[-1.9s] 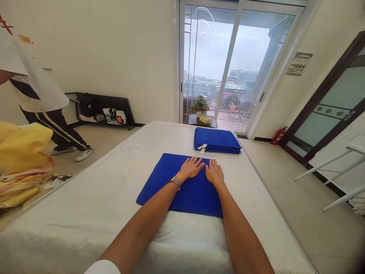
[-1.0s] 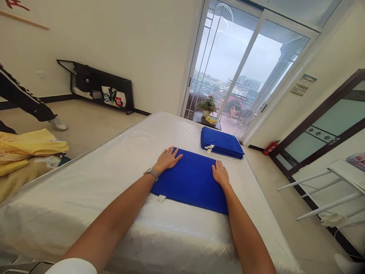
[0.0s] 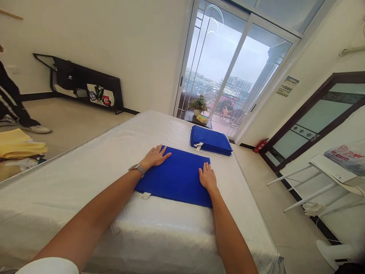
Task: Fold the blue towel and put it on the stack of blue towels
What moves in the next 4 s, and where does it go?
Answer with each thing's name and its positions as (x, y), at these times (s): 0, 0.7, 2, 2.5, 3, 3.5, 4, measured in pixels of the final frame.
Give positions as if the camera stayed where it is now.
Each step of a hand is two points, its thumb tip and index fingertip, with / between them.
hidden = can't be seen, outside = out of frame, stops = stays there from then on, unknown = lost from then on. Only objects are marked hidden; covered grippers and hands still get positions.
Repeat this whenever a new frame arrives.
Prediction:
left hand: (170, 154)/(165, 147) (197, 171)/(195, 162) (167, 162)/(161, 153) (204, 177)/(201, 168) (165, 174)/(162, 162) (163, 174)/(158, 161) (205, 194)/(205, 180)
right hand: (200, 169)/(205, 164) (201, 169)/(205, 164) (200, 177)/(205, 170) (202, 178)/(205, 171) (201, 177)/(205, 170) (199, 191)/(205, 181) (201, 192)/(204, 182)

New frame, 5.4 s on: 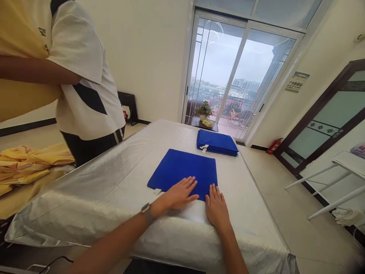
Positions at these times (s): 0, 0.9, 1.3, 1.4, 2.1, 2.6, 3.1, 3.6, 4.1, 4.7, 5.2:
left hand: (196, 196)/(197, 181) (168, 189)/(167, 175) (167, 189)/(168, 175) (167, 189)/(168, 175) (171, 187)/(170, 174) (207, 182)/(206, 173) (171, 172)/(170, 162) (172, 172)/(170, 163) (172, 172)/(169, 162) (207, 172)/(204, 165) (182, 163)/(178, 157)
right hand: (207, 196)/(210, 186) (207, 196)/(211, 186) (208, 186)/(212, 178) (208, 181)/(212, 173) (206, 180)/(211, 173) (207, 181)/(210, 174) (206, 181)/(211, 174) (206, 171)/(211, 166) stops

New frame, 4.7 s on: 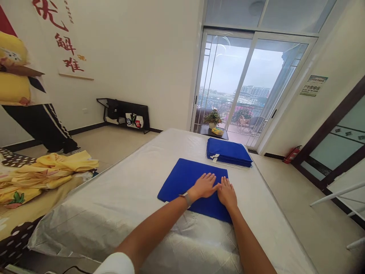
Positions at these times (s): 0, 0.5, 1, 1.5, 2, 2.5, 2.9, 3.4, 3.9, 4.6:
left hand: (218, 185)/(215, 177) (192, 174)/(188, 166) (184, 172)/(179, 164) (184, 173)/(179, 165) (184, 172)/(178, 165) (221, 175)/(219, 170) (194, 166)/(190, 161) (191, 166)/(186, 160) (193, 165)/(187, 159) (190, 177)/(187, 169)
right hand: (219, 185)/(222, 178) (219, 184)/(222, 178) (219, 181)/(222, 176) (217, 173)/(222, 169) unknown

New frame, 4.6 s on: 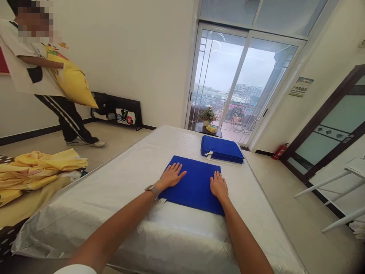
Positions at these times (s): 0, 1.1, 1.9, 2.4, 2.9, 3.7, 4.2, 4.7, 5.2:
left hand: (185, 174)/(183, 166) (217, 197)/(217, 185) (174, 192)/(174, 178) (217, 212)/(219, 194) (176, 196)/(177, 183) (172, 197)/(172, 182) (204, 197)/(202, 183) (196, 183)/(194, 173) (176, 182)/(172, 171)
right hand: (212, 177)/(216, 172) (213, 194)/(215, 185) (212, 203)/(216, 193) (214, 206)/(216, 195) (213, 205)/(217, 194) (212, 186)/(217, 180) stops

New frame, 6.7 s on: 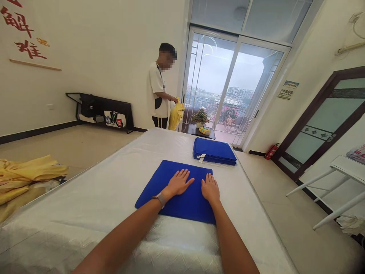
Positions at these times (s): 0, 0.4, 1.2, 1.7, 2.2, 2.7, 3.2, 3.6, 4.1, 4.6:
left hand: (192, 181)/(190, 172) (167, 174)/(162, 166) (168, 174)/(162, 167) (188, 173)/(184, 166) (189, 173)/(189, 168) (171, 167)/(167, 161) (172, 168)/(166, 161) (182, 171)/(180, 164) (195, 187)/(193, 178) (165, 191)/(162, 178)
right hand: (203, 180)/(208, 174) (203, 180)/(208, 175) (203, 173)/(207, 168) (203, 173)/(207, 169) (204, 174)/(207, 169) (204, 173)/(207, 169) (202, 186)/(207, 179) (202, 185)/(207, 179) (204, 186)/(207, 179) (203, 195)/(206, 186)

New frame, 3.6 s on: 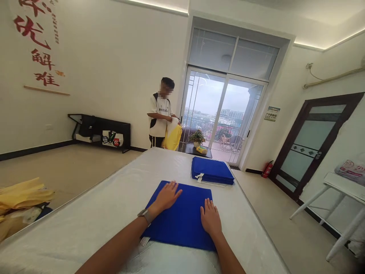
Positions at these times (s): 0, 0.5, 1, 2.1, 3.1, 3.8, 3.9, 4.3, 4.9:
left hand: (182, 192)/(179, 184) (194, 210)/(192, 199) (164, 215)/(161, 200) (159, 229)/(163, 213) (149, 234)/(155, 216) (204, 212)/(203, 201) (197, 211)/(195, 200) (163, 207)/(160, 195) (164, 209)/(160, 197)
right hand: (202, 207)/(206, 200) (204, 208)/(206, 200) (203, 218)/(206, 208) (201, 232)/(207, 219) (200, 208)/(205, 200) (203, 211)/(205, 202) stops

